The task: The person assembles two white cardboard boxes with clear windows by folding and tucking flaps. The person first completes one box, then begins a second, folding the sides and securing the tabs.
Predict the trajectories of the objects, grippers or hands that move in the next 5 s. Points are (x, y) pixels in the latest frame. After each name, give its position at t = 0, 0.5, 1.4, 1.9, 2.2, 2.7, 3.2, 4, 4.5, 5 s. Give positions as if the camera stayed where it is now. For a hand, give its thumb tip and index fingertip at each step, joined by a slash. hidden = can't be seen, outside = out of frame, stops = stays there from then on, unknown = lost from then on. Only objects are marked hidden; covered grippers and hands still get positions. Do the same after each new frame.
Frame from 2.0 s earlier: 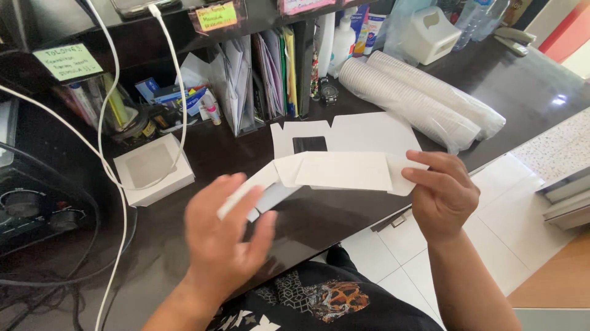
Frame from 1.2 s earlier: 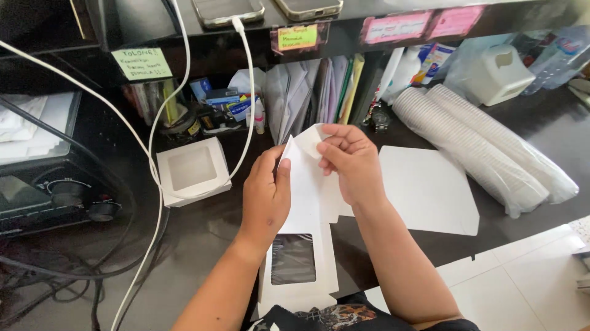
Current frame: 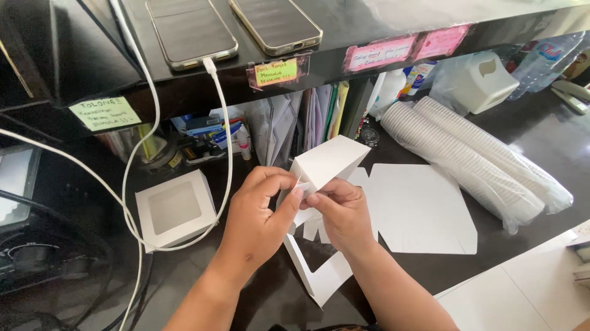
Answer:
white cardboard box with clear window: (321, 202) (323, 204) (318, 209) (321, 220) (321, 220) (320, 220) (317, 215) (319, 225) (328, 223) (308, 224)
left hand: (299, 190)/(303, 190) (307, 191)/(306, 197) (305, 190)/(301, 193) (301, 189)/(299, 194) (302, 189)/(300, 197) (302, 189)/(299, 195) (307, 191)/(301, 198) (310, 192)/(307, 187) (321, 199)/(324, 168) (267, 182)/(269, 154)
right hand: (308, 196)/(310, 190) (314, 192)/(311, 187) (325, 191)/(322, 186) (322, 196)/(319, 189) (323, 196)/(320, 191) (320, 197)/(317, 192) (316, 196)/(315, 191) (320, 193)/(320, 190) (324, 192)/(323, 186) (373, 232)/(408, 206)

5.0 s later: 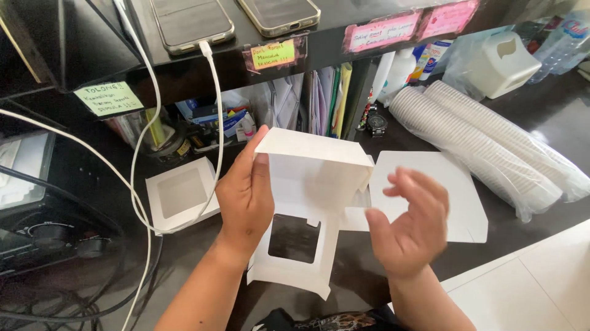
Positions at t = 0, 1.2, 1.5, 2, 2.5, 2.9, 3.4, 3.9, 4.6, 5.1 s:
white cardboard box with clear window: (306, 200) (295, 216) (297, 216) (295, 211) (300, 220) (306, 209) (308, 206) (295, 207) (297, 198) (299, 187)
left hand: (264, 160)/(265, 133) (303, 162)/(305, 151) (306, 163)/(306, 151) (307, 162)/(305, 154) (297, 153)/(292, 152) (278, 140)/(280, 147) (281, 145)/(276, 147) (314, 162)/(312, 154) (313, 165)/(310, 158) (315, 167)/(311, 163)
right hand: (370, 207)/(404, 179) (330, 162)/(322, 159) (327, 163)/(318, 157) (314, 171)/(313, 158) (301, 178)/(304, 167) (303, 181)/(308, 172) (328, 163)/(327, 150) (325, 164)/(321, 158) (322, 162)/(322, 164) (324, 166)/(326, 170)

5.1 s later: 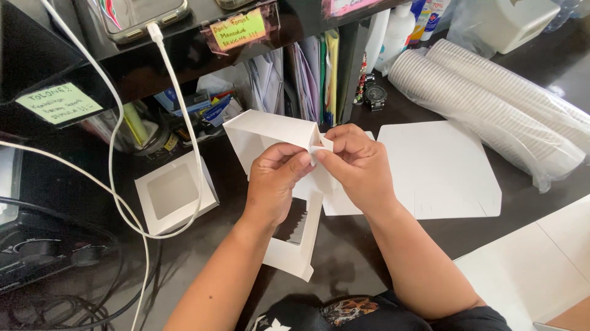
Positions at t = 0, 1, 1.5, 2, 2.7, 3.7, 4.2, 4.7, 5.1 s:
white cardboard box with clear window: (293, 179) (287, 165) (287, 156) (274, 155) (265, 148) (268, 155) (291, 148) (330, 188) (379, 177)
left hand: (309, 155)/(305, 151) (310, 158)/(303, 156) (302, 157)/(298, 145) (305, 156)/(295, 161) (313, 160)/(298, 163) (310, 165)/(313, 159) (299, 157)/(307, 156) (389, 275)/(402, 268) (357, 235)/(368, 225)
right hand: (318, 155)/(321, 158) (318, 156)/(325, 161) (312, 160)/(317, 159) (315, 159)/(316, 165) (317, 154)/(314, 151) (312, 169)/(313, 158) (302, 192)/(331, 114) (412, 202)/(400, 168) (456, 257)/(479, 243)

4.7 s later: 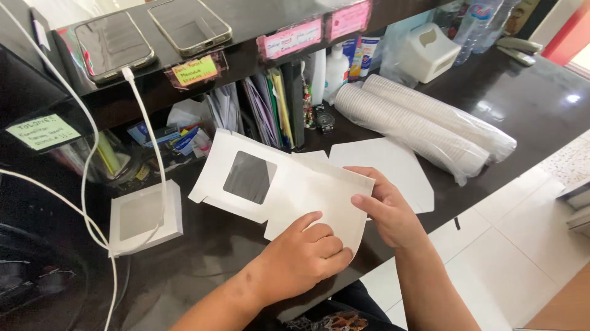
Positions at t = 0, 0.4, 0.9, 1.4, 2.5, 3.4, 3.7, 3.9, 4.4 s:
white cardboard box with clear window: (286, 191) (325, 180) (283, 215) (262, 233) (259, 253) (257, 248) (270, 239) (278, 225) (343, 202)
left hand: (336, 259)/(346, 252) (306, 226)/(319, 220) (307, 226)/(309, 208) (306, 226)/(302, 225) (308, 246)/(311, 229) (311, 242)/(312, 236) (316, 244)/(322, 231) (344, 252)/(331, 234) (271, 219)/(274, 212)
right hand: (355, 199)/(346, 174) (394, 242)/(405, 226) (335, 263)/(351, 244) (331, 230)/(327, 229) (325, 237)/(330, 243) (325, 249)/(319, 238) (325, 244)/(348, 210) (328, 236)/(347, 195) (373, 208)/(357, 205)

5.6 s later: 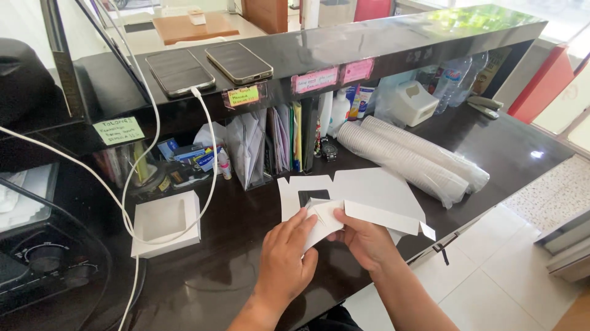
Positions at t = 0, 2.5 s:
white cardboard box with clear window: (355, 221) (354, 254)
left hand: (309, 248)/(314, 216) (315, 238)/(312, 237)

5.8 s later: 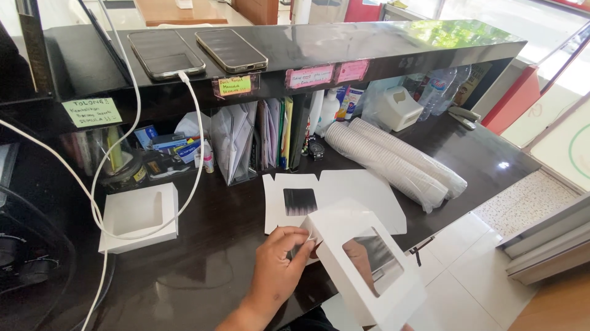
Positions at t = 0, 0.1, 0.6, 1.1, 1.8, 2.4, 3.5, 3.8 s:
white cardboard box with clear window: (358, 262) (355, 267) (347, 259) (321, 254) (295, 224) (243, 165) (220, 158) (226, 156)
left hand: (312, 246)/(312, 244) (311, 244)/(310, 240) (324, 257)/(325, 235) (281, 230)/(262, 196) (234, 213)/(253, 164) (215, 160)/(221, 153) (169, 134)/(181, 177) (181, 141)/(147, 102)

